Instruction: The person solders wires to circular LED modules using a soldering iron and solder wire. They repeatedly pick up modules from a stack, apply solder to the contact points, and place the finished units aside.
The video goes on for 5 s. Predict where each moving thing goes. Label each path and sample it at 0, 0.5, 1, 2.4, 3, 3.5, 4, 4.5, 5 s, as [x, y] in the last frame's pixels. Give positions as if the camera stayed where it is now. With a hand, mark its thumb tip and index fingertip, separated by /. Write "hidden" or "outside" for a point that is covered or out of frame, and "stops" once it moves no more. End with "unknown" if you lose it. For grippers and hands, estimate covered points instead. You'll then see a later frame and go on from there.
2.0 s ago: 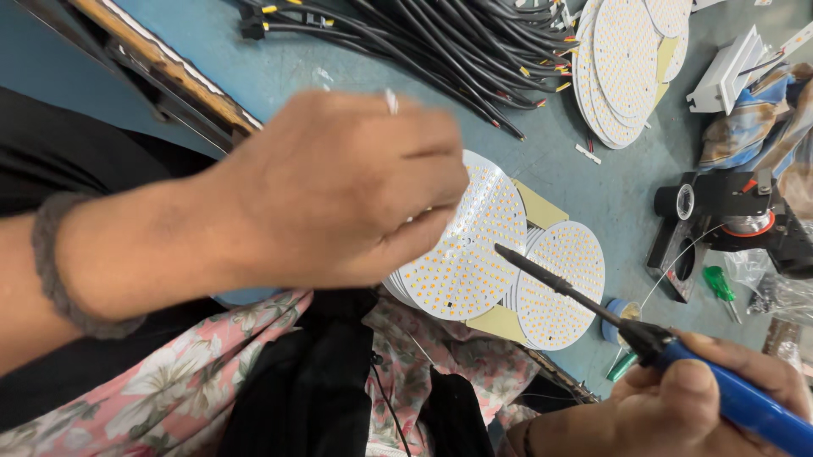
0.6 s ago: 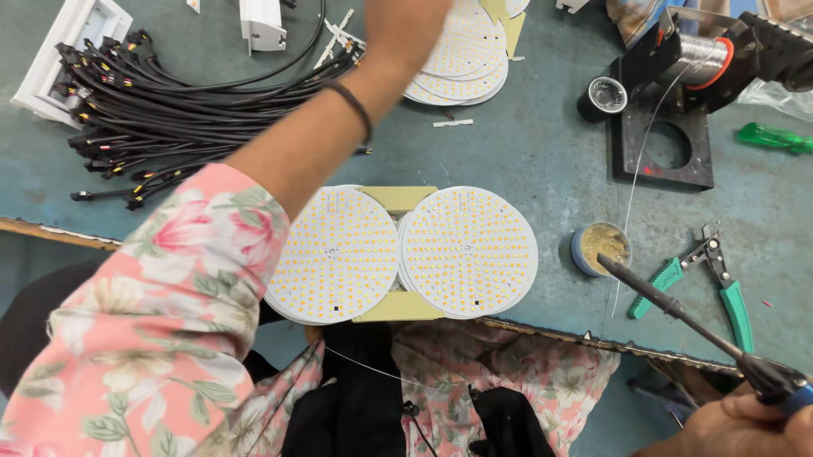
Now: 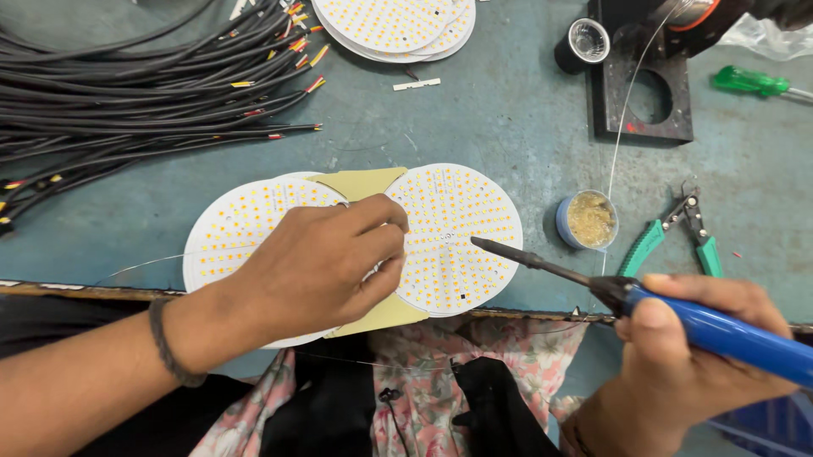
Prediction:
blue soldering iron: [629, 298] [636, 293] [642, 294] [653, 289] [653, 287] [667, 294] [655, 289] [703, 264] [698, 253]
length of solder wire: [241, 248] [276, 246] [281, 248] [284, 246] [283, 244] [285, 245] [285, 249] [297, 245] [309, 237]
left hand: [399, 266]/[386, 256] [418, 262]/[406, 252] [425, 263]/[414, 253] [432, 268]/[428, 251] [433, 268]/[428, 247] [437, 268]/[432, 248] [437, 270]/[431, 252] [444, 266]/[437, 248] [454, 252]/[453, 244]
right hand: [658, 295]/[669, 298] [631, 294]/[746, 299] [632, 294]/[748, 296] [643, 287]/[696, 293] [649, 287]/[703, 282] [675, 288]/[770, 282] [653, 284]/[772, 277] [745, 250]/[731, 254] [721, 238]/[723, 246]

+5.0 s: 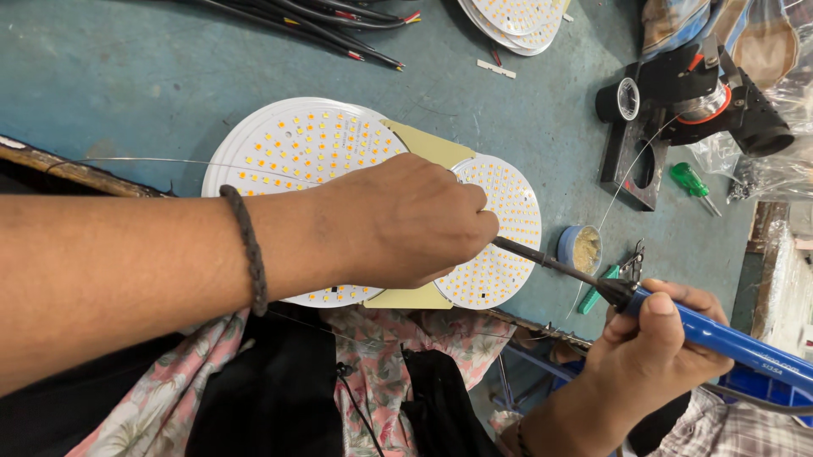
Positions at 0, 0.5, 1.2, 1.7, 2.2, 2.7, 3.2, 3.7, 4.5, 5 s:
blue soldering iron: [639, 302] [641, 303] [638, 315] [635, 313] [636, 313] [650, 317] [638, 316] [640, 317] [663, 336] [570, 281]
length of solder wire: [290, 176] [289, 177] [289, 183] [285, 181] [285, 178] [284, 182] [290, 186] [293, 190] [237, 153] [77, 127]
left hand: [450, 244]/[450, 235] [456, 242]/[455, 231] [447, 252]/[447, 235] [449, 252]/[445, 239] [453, 248]/[451, 232] [453, 251]/[454, 232] [460, 256]/[454, 237] [463, 248]/[456, 237] [413, 254]/[409, 233] [304, 201]/[300, 189]
right hand: [663, 296]/[656, 301] [662, 296]/[687, 301] [665, 312]/[713, 324] [662, 308]/[712, 321] [663, 306]/[702, 317] [685, 314]/[702, 323] [669, 310]/[714, 326] [665, 311]/[702, 320] [697, 352]/[731, 354] [596, 286]/[590, 291]

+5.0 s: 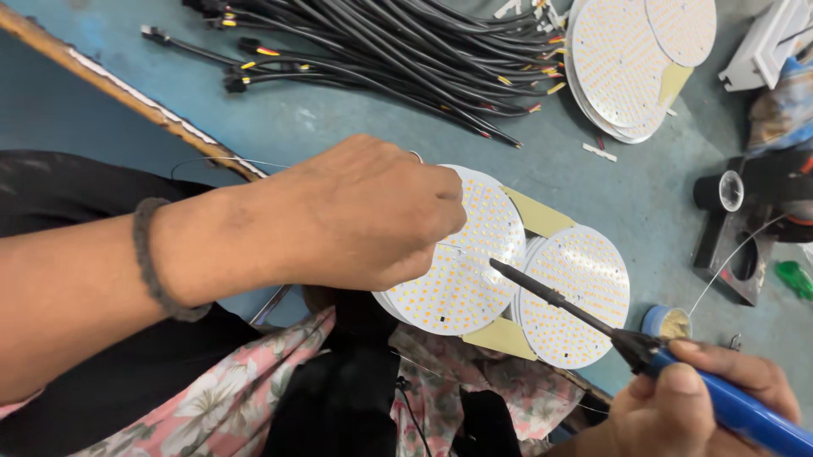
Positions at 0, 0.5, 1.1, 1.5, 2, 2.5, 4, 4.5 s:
blue soldering iron: [654, 359] [651, 342] [662, 315] [661, 314] [677, 321] [660, 315] [650, 306] [678, 327]
length of solder wire: [280, 165] [324, 184] [326, 182] [315, 178] [301, 172] [316, 174] [336, 159] [326, 147]
left hand: [419, 241]/[416, 230] [446, 256]/[436, 246] [448, 253]/[441, 243] [458, 235]/[451, 220] [429, 256]/[426, 243] stops
right hand: [685, 369]/[676, 374] [672, 342]/[680, 350] [693, 302]/[794, 322] [681, 303]/[731, 312] [718, 308]/outside [683, 305]/[723, 313] [674, 295]/[697, 304] [711, 318]/[787, 330]

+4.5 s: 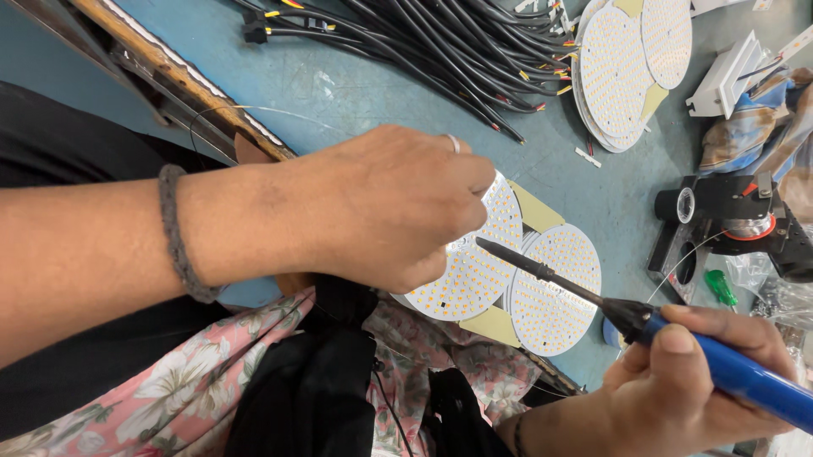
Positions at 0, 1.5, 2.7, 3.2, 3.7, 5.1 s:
blue soldering iron: [645, 326] [623, 320] [684, 415] [676, 419] [638, 401] hidden
length of solder wire: [311, 121] [311, 105] [324, 313] [324, 313] [324, 313] hidden
twin-disc LED panel: [516, 263] [516, 263] [504, 264] [549, 129] [606, 103] [613, 94]
left hand: [427, 244]/[425, 229] [450, 223]/[445, 206] [380, 313]/[372, 310] [383, 83]/[408, 87] [660, 119]/[644, 118] unknown
right hand: [677, 321]/[733, 334] [640, 311]/[657, 313] outside/[697, 432] [684, 455]/[680, 430] [637, 422]/[641, 411] unknown

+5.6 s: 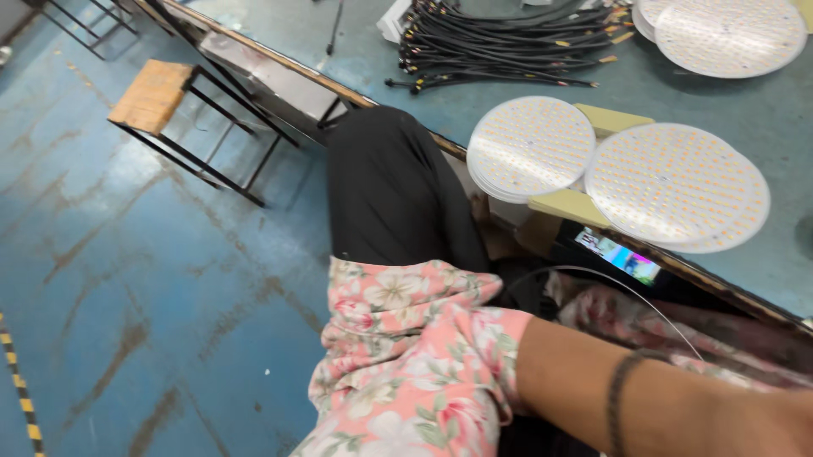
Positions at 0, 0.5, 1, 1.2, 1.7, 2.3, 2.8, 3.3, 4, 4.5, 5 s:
blue soldering iron: hidden hidden outside outside [790, 429] [774, 258] [777, 269] [734, 196] outside outside outside
length of solder wire: hidden hidden [517, 318] [669, 420] [640, 455] [538, 344] [501, 297] [508, 346] [606, 277] [607, 329] [624, 345]
stack of twin-disc LED panels: [592, 169] [592, 169] [592, 169] [592, 169] [592, 169] [578, 183] [589, 186] [613, 197] [614, 206] stops

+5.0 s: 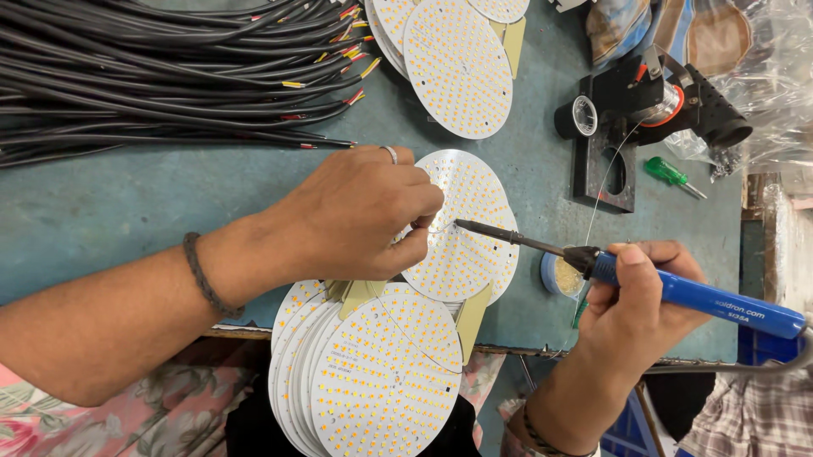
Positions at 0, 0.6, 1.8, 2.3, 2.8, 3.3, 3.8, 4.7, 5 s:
blue soldering iron: [616, 270] [619, 268] [620, 266] [623, 265] [639, 277] [627, 277] stops
left hand: [419, 234]/[406, 225] [424, 234]/[409, 224] [428, 241]/[419, 228] stops
right hand: [638, 249]/[629, 264] [627, 251]/[621, 262] [630, 247]/[622, 257] [636, 243]/[637, 251] [663, 256]/[668, 264] [643, 258]/[649, 263] [638, 254]/[633, 268] stops

